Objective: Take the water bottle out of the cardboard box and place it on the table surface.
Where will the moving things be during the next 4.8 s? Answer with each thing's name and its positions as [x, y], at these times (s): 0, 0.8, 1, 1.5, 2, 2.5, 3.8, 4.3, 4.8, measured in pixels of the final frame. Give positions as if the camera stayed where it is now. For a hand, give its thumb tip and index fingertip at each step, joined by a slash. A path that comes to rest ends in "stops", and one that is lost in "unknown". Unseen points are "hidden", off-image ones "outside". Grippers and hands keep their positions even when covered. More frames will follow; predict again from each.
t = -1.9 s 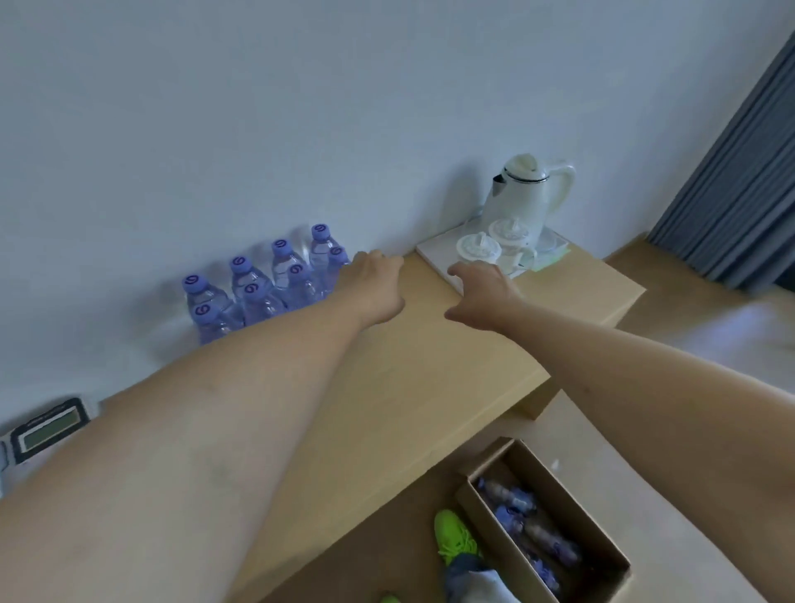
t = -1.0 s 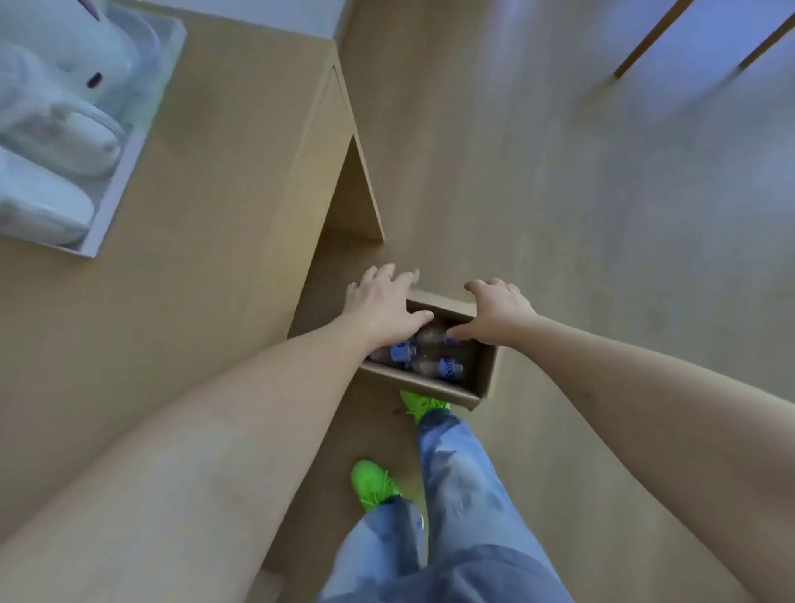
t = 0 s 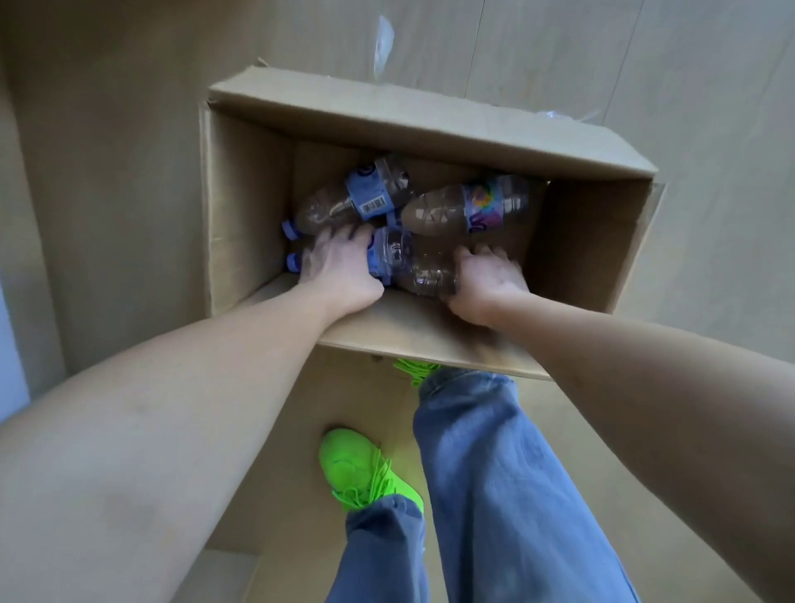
clear water bottle with blue cap and label: [354, 257] [360, 259] [355, 266] [350, 287] hidden hidden hidden hidden hidden
clear water bottle with blue cap and label: [450, 276] [467, 283] [465, 281] [508, 310] hidden hidden hidden hidden hidden
left hand: [371, 280]/[369, 228] [370, 275]/[365, 228] [366, 292]/[369, 249] [385, 336]/[327, 250] unknown
right hand: [445, 296]/[459, 260] [473, 291]/[461, 245] [473, 304]/[478, 253] [482, 342]/[532, 276] unknown

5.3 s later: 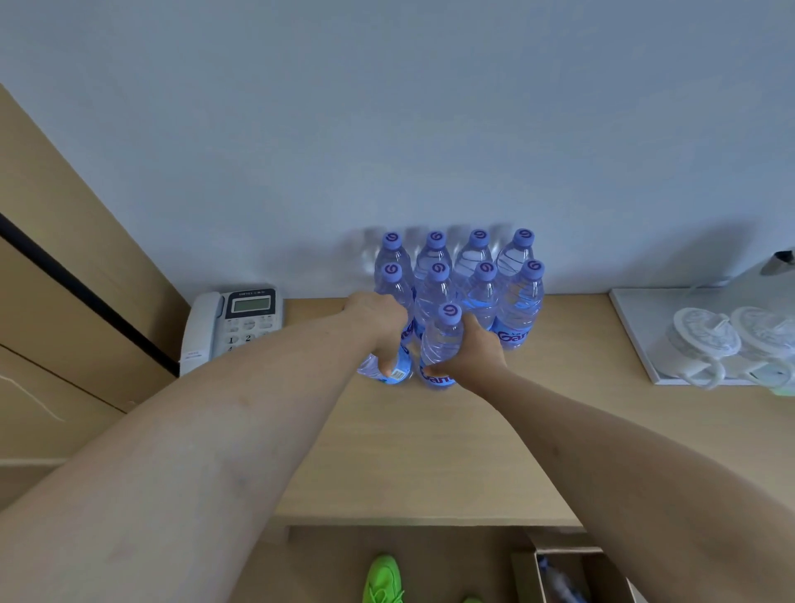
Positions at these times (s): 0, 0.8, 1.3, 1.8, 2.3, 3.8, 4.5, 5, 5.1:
left hand: [387, 369]/[382, 341] [392, 336]/[413, 313] [413, 331]/[382, 313] [396, 344]/[386, 313] [420, 326]/[383, 317] [473, 261]/[453, 253] outside outside outside
right hand: [424, 370]/[452, 333] [444, 340]/[446, 299] [437, 341]/[441, 317] [443, 341]/[461, 317] [434, 334]/[464, 312] [478, 321]/[491, 287] outside outside outside

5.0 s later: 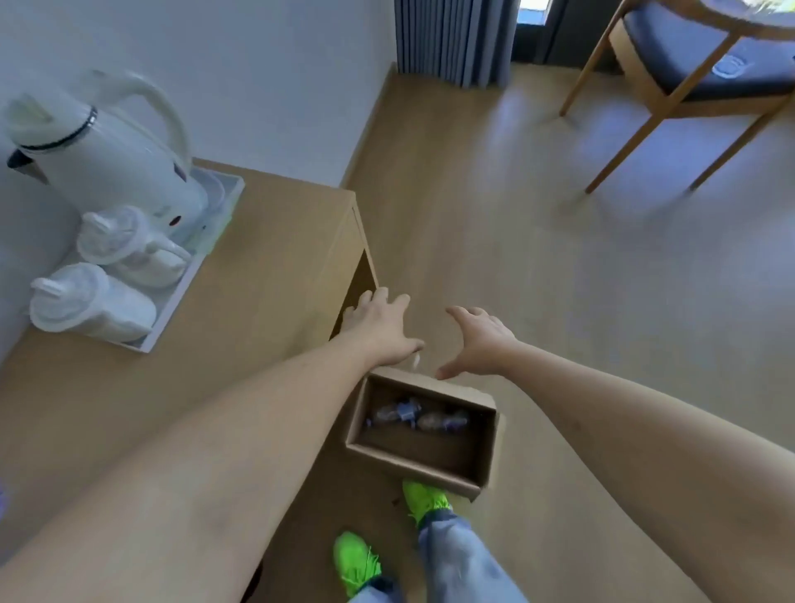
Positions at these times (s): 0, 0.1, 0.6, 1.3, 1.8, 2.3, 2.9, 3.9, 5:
clear water bottle with blue cap and label: [394, 414] [394, 414] [394, 414] [393, 414] [406, 440] [413, 427] [333, 400] outside outside
clear water bottle with blue cap and colorful label: [440, 421] [440, 421] [440, 421] [443, 419] [446, 445] [452, 427] [415, 424] outside outside
left hand: [425, 339]/[403, 293] [424, 359]/[403, 318] [419, 420]/[403, 394] [403, 422]/[398, 400] [419, 447]/[407, 429] [419, 444]/[406, 421] [317, 473]/[306, 428] outside outside
right hand: [430, 375]/[450, 303] [435, 394]/[454, 332] [429, 444]/[445, 413] [438, 429]/[433, 412] [443, 451]/[440, 435] [447, 438]/[456, 422] [396, 461]/[412, 400] outside outside

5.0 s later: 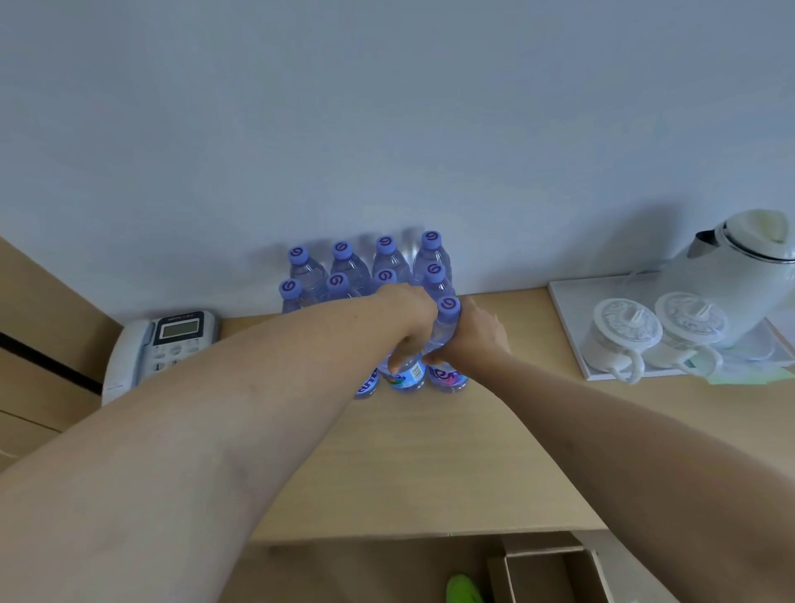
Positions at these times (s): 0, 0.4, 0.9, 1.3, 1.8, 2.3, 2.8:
clear water bottle with blue cap and label: [404, 357] [399, 365] [390, 362] stops
left hand: [397, 367]/[405, 337] [395, 352]/[401, 322] [403, 347]/[385, 323] [383, 333]/[378, 323] [396, 329]/[382, 318] [376, 318]/[378, 323] [381, 337]/[378, 324]
right hand: [421, 362]/[446, 330] [430, 357]/[454, 342] [415, 319]/[453, 319] [447, 324]/[444, 316] [444, 319]/[440, 314] [441, 325]/[440, 316] [442, 325]/[441, 311]

